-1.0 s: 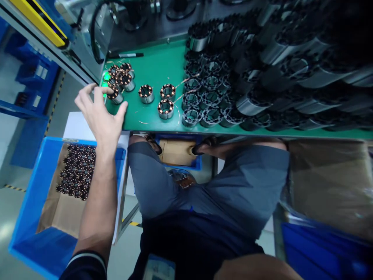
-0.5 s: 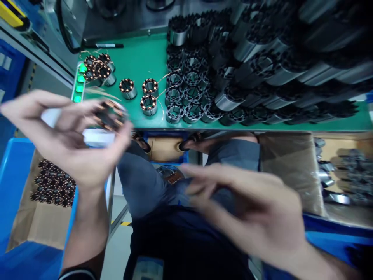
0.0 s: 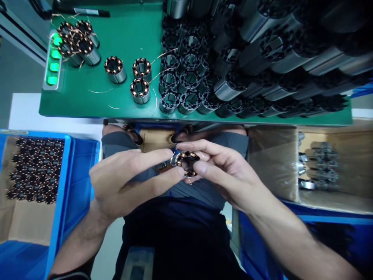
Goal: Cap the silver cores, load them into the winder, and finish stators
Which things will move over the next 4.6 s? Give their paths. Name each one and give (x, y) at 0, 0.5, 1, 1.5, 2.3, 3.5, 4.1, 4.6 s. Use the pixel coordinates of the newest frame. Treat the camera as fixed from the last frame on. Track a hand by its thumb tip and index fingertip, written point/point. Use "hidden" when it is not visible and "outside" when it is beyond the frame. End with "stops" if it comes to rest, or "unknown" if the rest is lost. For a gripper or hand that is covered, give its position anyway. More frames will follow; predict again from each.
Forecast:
copper-wound silver stator: (186, 163) (205, 149) (192, 163) (185, 168) (185, 178) (176, 167) (188, 185) (199, 184)
left hand: (164, 173)/(181, 173) (164, 165)/(166, 168) (174, 159)/(172, 165) (183, 163)/(177, 167) (196, 182)/(195, 167) (189, 169)/(194, 162) (200, 193)/(203, 186) (200, 193)/(209, 186)
right hand: (189, 165)/(177, 146) (209, 148)/(197, 134) (195, 165)/(186, 142) (183, 171)/(178, 149) (190, 164)/(196, 165) (189, 168)/(193, 169) (204, 193)/(208, 195) (202, 197)/(213, 201)

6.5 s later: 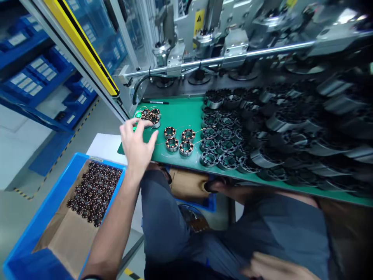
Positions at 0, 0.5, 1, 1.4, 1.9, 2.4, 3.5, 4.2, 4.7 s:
copper-wound silver stator: (154, 119) (202, 179) (251, 219) (246, 229) (244, 239) (241, 239) (226, 226) (235, 230) (237, 244)
left hand: (159, 132)/(154, 126) (205, 182)/(198, 154) (221, 229)/(223, 233) (231, 227)/(227, 220) (237, 239)/(238, 236) (247, 269)/(227, 217) (248, 234)/(236, 218) (227, 211)/(234, 233) (253, 266)/(258, 245)

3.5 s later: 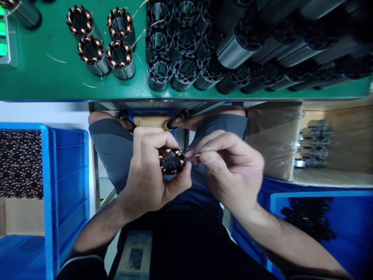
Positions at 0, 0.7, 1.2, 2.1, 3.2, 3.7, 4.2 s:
copper-wound silver stator: (173, 162) (182, 161) (184, 172) (192, 183) (54, 52) (59, 40) (59, 40)
copper-wound silver stator: (21, 9) (21, 9) (21, 9) (21, 9) (21, 9) outside (185, 152)
left hand: (194, 161)/(182, 150) (174, 145)/(182, 162) (195, 184)/(201, 166) (188, 181)/(196, 171) (59, 54)/(52, 53) (1, 23)/outside (163, 171)/(178, 171)
right hand: (191, 155)/(192, 152) (195, 171)/(201, 173) (227, 181)/(213, 167) (194, 190)/(223, 193) (186, 190)/(180, 187) unknown

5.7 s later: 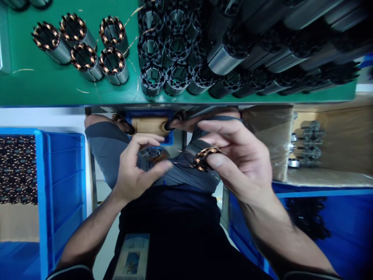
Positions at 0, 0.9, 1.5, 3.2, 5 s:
copper-wound silver stator: (207, 159) (171, 160) (174, 164) (178, 180) (61, 64)
left hand: (176, 161)/(164, 147) (195, 164)/(174, 148) (186, 161)/(180, 156) (187, 188)/(189, 172) (20, 25)/outside
right hand: (194, 160)/(198, 126) (181, 168)/(186, 165) (171, 165)/(175, 155) (190, 184)/(230, 179) unknown

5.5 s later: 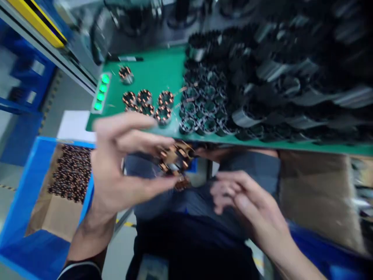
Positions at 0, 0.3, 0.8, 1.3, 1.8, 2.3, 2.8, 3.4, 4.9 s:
copper-wound silver stator: (174, 159) (209, 189) (228, 190) (224, 196) (228, 196) (208, 197) (203, 201) (207, 197) (199, 192)
right hand: (227, 197)/(214, 181) (200, 193)/(197, 172) (229, 190)/(223, 171) (227, 197)/(215, 177) (232, 198)/(221, 179) (207, 209)/(211, 171) (224, 190)/(226, 190) (259, 196)/(203, 178) (213, 194)/(214, 194)

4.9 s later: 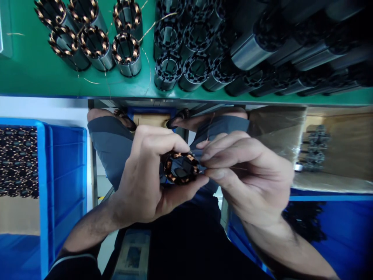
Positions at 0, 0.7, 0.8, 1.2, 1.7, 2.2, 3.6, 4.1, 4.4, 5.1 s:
copper-wound silver stator: (181, 168) (180, 171) (181, 172) (187, 168) (185, 175) (188, 177) (10, 96) (26, 57) stops
copper-wound silver stator: hidden hidden hidden hidden hidden outside outside outside outside (217, 161)
left hand: (207, 174)/(196, 155) (197, 169)/(187, 160) (194, 171)/(189, 162) (167, 150)/(179, 160) (202, 190)/(199, 164) (195, 188)/(193, 168) (51, 107)/(45, 109) (32, 3)/outside outside (193, 177)/(195, 182)
right hand: (198, 167)/(200, 167) (181, 167)/(188, 161) (183, 167)/(187, 163) (200, 177)/(208, 181) (228, 187)/(220, 182) (213, 193)/(231, 198) unknown

